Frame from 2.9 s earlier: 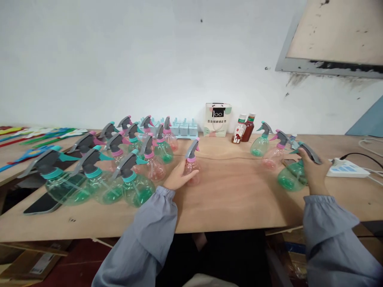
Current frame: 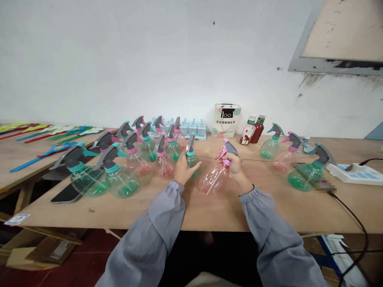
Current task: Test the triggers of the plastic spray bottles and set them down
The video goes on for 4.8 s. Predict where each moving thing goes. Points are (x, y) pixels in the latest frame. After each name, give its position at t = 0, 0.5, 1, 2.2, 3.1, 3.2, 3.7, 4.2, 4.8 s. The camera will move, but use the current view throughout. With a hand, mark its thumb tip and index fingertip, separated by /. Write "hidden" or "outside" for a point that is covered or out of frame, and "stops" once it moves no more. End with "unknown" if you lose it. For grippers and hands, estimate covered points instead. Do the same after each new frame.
pink spray bottle: (216, 171) (217, 173) (215, 170) (256, 159) (256, 145) stops
green spray bottle with teal trigger: (191, 160) (192, 160) (192, 161) (192, 161) (193, 161) (194, 162) (213, 165) (219, 168) (220, 176)
pink spray bottle: (165, 162) (165, 162) (165, 162) (165, 162) (165, 162) (165, 162) (165, 162) (171, 157) (188, 159)
left hand: (200, 162)/(190, 149) (200, 162)/(190, 149) (200, 162)/(190, 149) (201, 163)/(190, 150) (198, 163)/(192, 152) (198, 164)/(193, 154) (219, 177)/(210, 160) (178, 158)/(167, 152) (195, 165)/(186, 156)
right hand: (222, 156)/(221, 153) (223, 156)/(221, 152) (221, 154)/(221, 150) (246, 160)/(261, 152) (255, 148)/(267, 143) (255, 148)/(267, 142) (207, 156)/(209, 144) (225, 148)/(219, 141) (226, 157)/(224, 149)

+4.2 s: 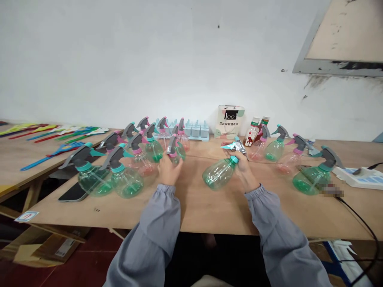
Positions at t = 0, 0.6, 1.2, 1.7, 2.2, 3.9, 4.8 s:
green spray bottle with teal trigger: (223, 170) (223, 177) (225, 177) (224, 175) (234, 173) (274, 158) (274, 158)
pink spray bottle: (174, 158) (190, 160) (191, 160) (191, 160) (190, 160) (197, 161) (220, 176)
left hand: (181, 159)/(170, 153) (197, 166)/(189, 157) (197, 166)/(189, 157) (197, 166)/(189, 157) (197, 166)/(190, 157) (199, 170)/(195, 156) (183, 149)/(168, 143)
right hand: (229, 149)/(222, 142) (229, 158)/(227, 150) (231, 157)/(229, 150) (230, 157)/(229, 149) (233, 155)/(231, 149) (250, 160)/(255, 156) (222, 157)/(219, 150)

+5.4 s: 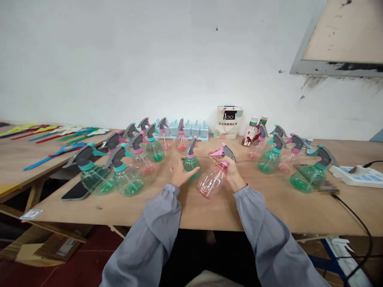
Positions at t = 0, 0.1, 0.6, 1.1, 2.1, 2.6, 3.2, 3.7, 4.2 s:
pink spray bottle: (214, 175) (216, 177) (216, 174) (224, 174) (242, 175) (287, 171) stops
green spray bottle with pink trigger: (191, 163) (191, 163) (192, 163) (191, 163) (192, 163) (194, 163) (197, 163) (215, 172) (220, 174)

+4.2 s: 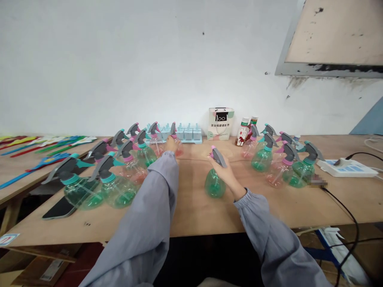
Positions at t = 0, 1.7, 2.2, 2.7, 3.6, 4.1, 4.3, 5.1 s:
green spray bottle with pink trigger: (215, 177) (208, 179) (206, 177) (222, 164) (233, 154) (235, 146) stops
pink spray bottle: hidden hidden hidden (180, 171) (180, 172) (180, 171) (180, 172) (204, 174)
right hand: (208, 158)/(209, 154) (213, 158)/(209, 153) (213, 157)/(209, 152) (222, 148)/(221, 145) (226, 158)/(239, 149) (228, 148)/(242, 144) (229, 148)/(243, 144) (201, 160)/(199, 151)

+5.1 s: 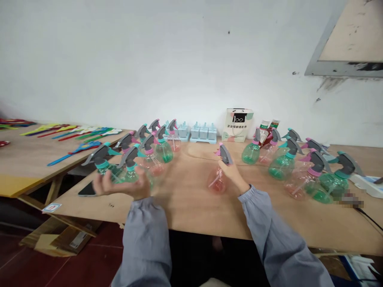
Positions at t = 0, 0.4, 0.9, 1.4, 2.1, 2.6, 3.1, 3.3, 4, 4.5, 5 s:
pink spray bottle: (218, 174) (224, 175) (223, 176) (224, 179) (225, 180) (227, 177) (263, 165) (263, 164) stops
green spray bottle with teal trigger: (135, 173) (156, 170) (196, 161) (195, 161) (196, 161) (197, 161) (196, 161) (196, 161) (198, 163) (217, 172) (220, 173)
pink spray bottle: (153, 159) (153, 159) (153, 159) (153, 159) (153, 159) (153, 159) (153, 159) (153, 159) (153, 159) (153, 159) (171, 159)
left hand: (143, 164)/(116, 163) (163, 163)/(155, 163) (201, 159)/(195, 153) (200, 161)/(195, 155) (199, 161)/(195, 152) (199, 161)/(195, 151) (200, 161)/(194, 150) (200, 161)/(194, 151) (199, 163)/(197, 150) (195, 162)/(189, 150) (177, 157)/(167, 152)
right hand: (217, 160)/(215, 150) (224, 156)/(222, 150) (227, 159)/(226, 156) (226, 161)/(224, 158) (229, 163)/(227, 158) (229, 159)/(228, 158) (265, 146)/(266, 153) (265, 145)/(266, 150) (259, 152)/(265, 150) (211, 157)/(211, 150) (223, 152)/(223, 148)

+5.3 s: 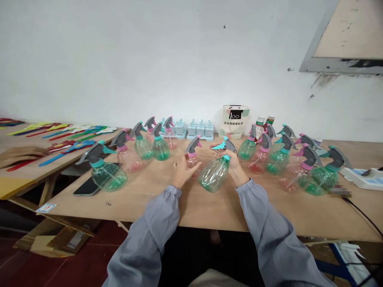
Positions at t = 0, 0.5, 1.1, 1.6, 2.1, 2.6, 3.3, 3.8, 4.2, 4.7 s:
green spray bottle with teal trigger: (216, 169) (215, 172) (214, 171) (216, 171) (249, 175) (276, 172) stops
pink spray bottle: (193, 161) (193, 161) (193, 161) (194, 161) (194, 161) (193, 161) (202, 163) (217, 170) (217, 172) (215, 170)
green spray bottle with teal trigger: (160, 144) (160, 144) (160, 144) (160, 144) (160, 144) (160, 144) (160, 144) (160, 144) (167, 145) (191, 162)
left hand: (200, 163)/(191, 154) (199, 163)/(191, 154) (199, 163)/(190, 154) (199, 163)/(191, 154) (198, 163)/(190, 153) (198, 163)/(190, 154) (202, 166)/(199, 155) (172, 148)/(160, 141) (172, 148)/(158, 138) (196, 165)/(187, 154)
right hand: (220, 153)/(218, 147) (220, 154)/(218, 150) (219, 153)/(219, 148) (222, 152)/(221, 149) (249, 152)/(251, 158) (280, 152)/(286, 151) (225, 166)/(226, 159) (214, 154)/(216, 148) (212, 155)/(213, 148) (218, 150)/(217, 146)

